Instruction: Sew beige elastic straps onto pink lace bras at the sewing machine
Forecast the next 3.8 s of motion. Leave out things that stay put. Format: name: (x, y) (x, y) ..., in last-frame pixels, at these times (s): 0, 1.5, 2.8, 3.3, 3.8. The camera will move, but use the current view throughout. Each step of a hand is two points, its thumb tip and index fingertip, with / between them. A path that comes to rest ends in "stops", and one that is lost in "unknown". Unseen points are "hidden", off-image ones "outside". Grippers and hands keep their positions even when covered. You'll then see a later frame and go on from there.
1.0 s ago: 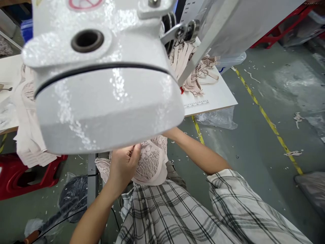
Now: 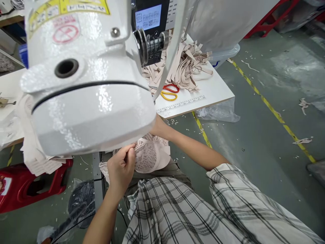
pink lace bra with beige straps: (144, 155) (146, 151) (143, 151) (143, 149) (158, 165)
left hand: (131, 150)/(135, 145) (148, 152)/(142, 138) (126, 144)/(126, 143) (127, 144)/(125, 141) unknown

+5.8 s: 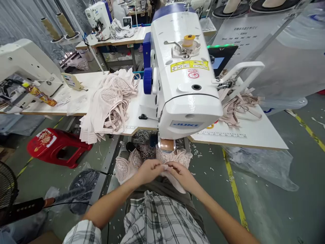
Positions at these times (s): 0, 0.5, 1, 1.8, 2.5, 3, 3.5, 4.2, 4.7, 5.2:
pink lace bra with beige straps: (155, 163) (160, 166) (155, 162) (157, 162) (167, 163) (157, 162) (147, 162) (165, 159) (171, 158) (173, 159)
left hand: (165, 165)/(158, 172) (164, 164)/(164, 168) (156, 163)/(167, 162) (173, 173)/(176, 175) (172, 160)/(172, 157) unknown
right hand: (167, 167)/(164, 168) (174, 159)/(175, 162) (166, 159)/(168, 162) (171, 177)/(172, 175) (176, 162)/(172, 162) unknown

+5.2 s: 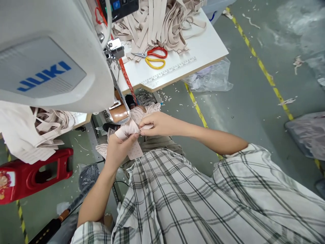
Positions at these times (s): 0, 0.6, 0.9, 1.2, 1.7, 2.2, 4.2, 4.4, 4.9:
pink lace bra with beige straps: (130, 130) (128, 128) (118, 136) (110, 137) (112, 125) (112, 124) (126, 125) (128, 126) (123, 122)
left hand: (138, 134)/(137, 135) (137, 128)/(135, 126) (118, 139)/(122, 130) (70, 168)/(74, 129) (123, 136)/(121, 121) (123, 132)/(121, 115) (124, 127)/(115, 114) stops
right hand: (142, 132)/(141, 132) (137, 129)/(138, 130) (136, 132)/(135, 131) (123, 126)/(121, 127) (123, 113)/(130, 114) (122, 110)/(121, 113) unknown

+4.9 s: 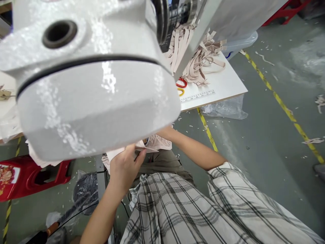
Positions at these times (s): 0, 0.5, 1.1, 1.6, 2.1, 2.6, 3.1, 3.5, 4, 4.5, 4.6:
pink lace bra with beige straps: (142, 145) (139, 145) (156, 152) (146, 157) (142, 159) (143, 157) (140, 156) (139, 156) (141, 153) (136, 160) (138, 159)
scissors with red and yellow handles: (179, 86) (179, 86) (179, 86) (179, 86) (179, 86) (179, 86) (179, 86) (179, 86) (170, 88) (182, 158) (172, 167)
left hand: (143, 150)/(136, 136) (143, 151)/(131, 135) (169, 181)/(159, 158) (155, 160)/(153, 169) (147, 154)/(146, 163) (146, 153)/(148, 162) (146, 154)/(148, 164) (150, 152)/(149, 164) (143, 152)/(144, 160) (132, 153)/(134, 161) (134, 153)/(136, 160)

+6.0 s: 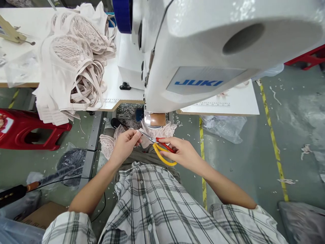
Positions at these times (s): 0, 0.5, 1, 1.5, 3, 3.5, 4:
pink lace bra with beige straps: (141, 138) (144, 136) (142, 138) (156, 137) (146, 126) (156, 123) (155, 124)
scissors with red and yellow handles: (159, 146) (193, 109) (200, 96) (207, 82) stops
left hand: (141, 132)/(141, 140) (141, 129)/(142, 136) (147, 139)/(147, 136) unknown
right hand: (161, 151)/(157, 142) (192, 114)/(192, 107) (167, 131)/(165, 132) (175, 126)/(168, 128) unknown

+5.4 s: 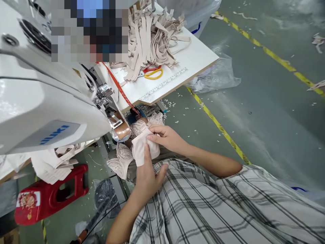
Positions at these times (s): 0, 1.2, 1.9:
left hand: (164, 164)/(147, 143) (141, 158)/(145, 161) (142, 154)/(139, 155)
right hand: (147, 136)/(149, 141) (150, 156)/(153, 158) (145, 153)/(145, 153)

